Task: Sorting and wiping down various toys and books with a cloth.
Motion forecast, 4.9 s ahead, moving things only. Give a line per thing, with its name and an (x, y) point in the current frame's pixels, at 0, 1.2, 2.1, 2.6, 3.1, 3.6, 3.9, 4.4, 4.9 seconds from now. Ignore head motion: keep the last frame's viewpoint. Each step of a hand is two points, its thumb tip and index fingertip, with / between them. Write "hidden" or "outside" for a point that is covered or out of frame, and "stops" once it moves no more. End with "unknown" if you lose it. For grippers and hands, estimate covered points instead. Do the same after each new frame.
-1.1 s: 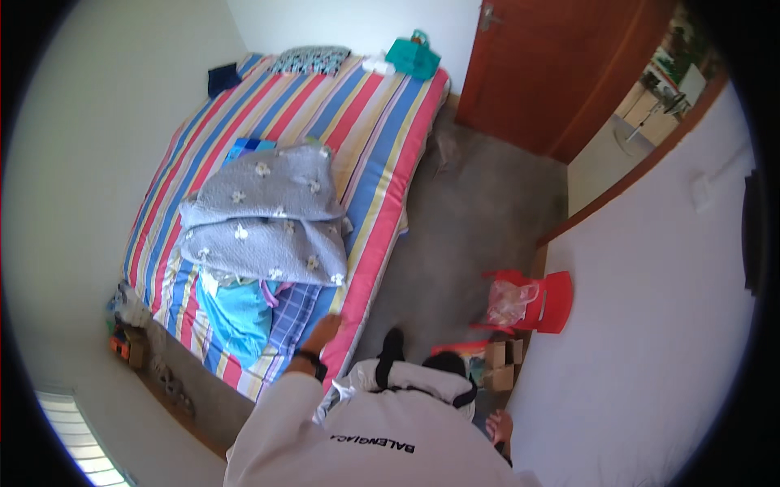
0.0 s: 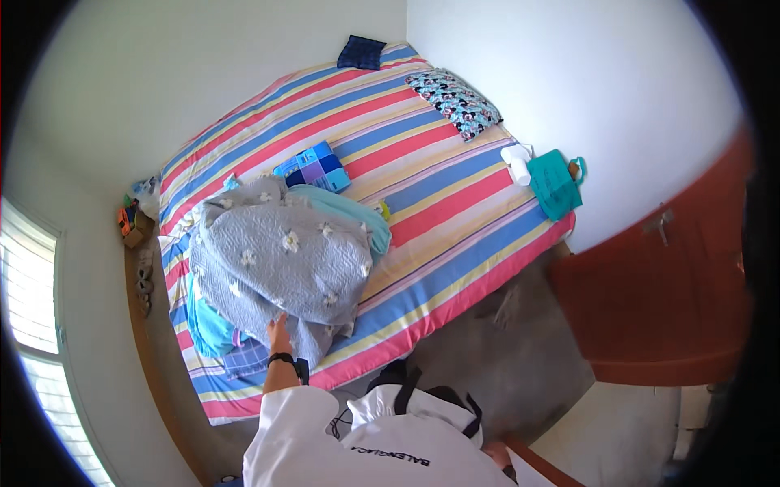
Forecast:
grey floral quilt: (280, 258) (384, 248) (415, 256) (409, 183) (421, 219) (419, 213) (424, 216) (450, 203) (480, 187)
left hand: (285, 310)/(276, 313) (500, 264)/(501, 256) (416, 289)/(413, 279) (488, 179)/(472, 158) (407, 312)/(404, 308) (447, 334)/(439, 345) (445, 327)/(439, 350) (443, 325)/(443, 330) (459, 272)/(450, 274)
right hand: (486, 446)/(485, 443) (482, 277)/(475, 268) (558, 195)/(544, 174) (556, 96)/(552, 89) (510, 228)/(508, 229) (480, 286)/(480, 279) (509, 276)/(521, 267) (504, 268)/(522, 275) (496, 255)/(506, 263)

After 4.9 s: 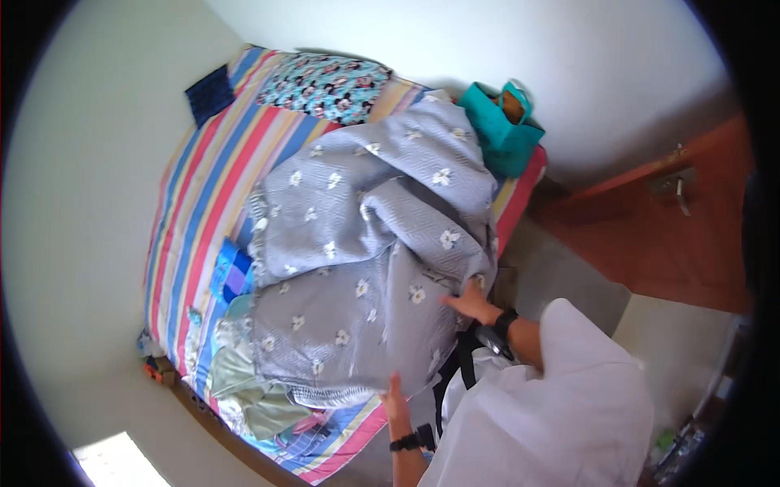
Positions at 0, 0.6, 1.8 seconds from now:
grey floral quilt: (372, 256) (344, 317) (301, 432)
left hand: (393, 378)/(392, 369) (315, 402)/(309, 387) (398, 469)/(392, 462)
right hand: (441, 306)/(464, 288) (356, 301)/(357, 291) (377, 478)/(361, 460)

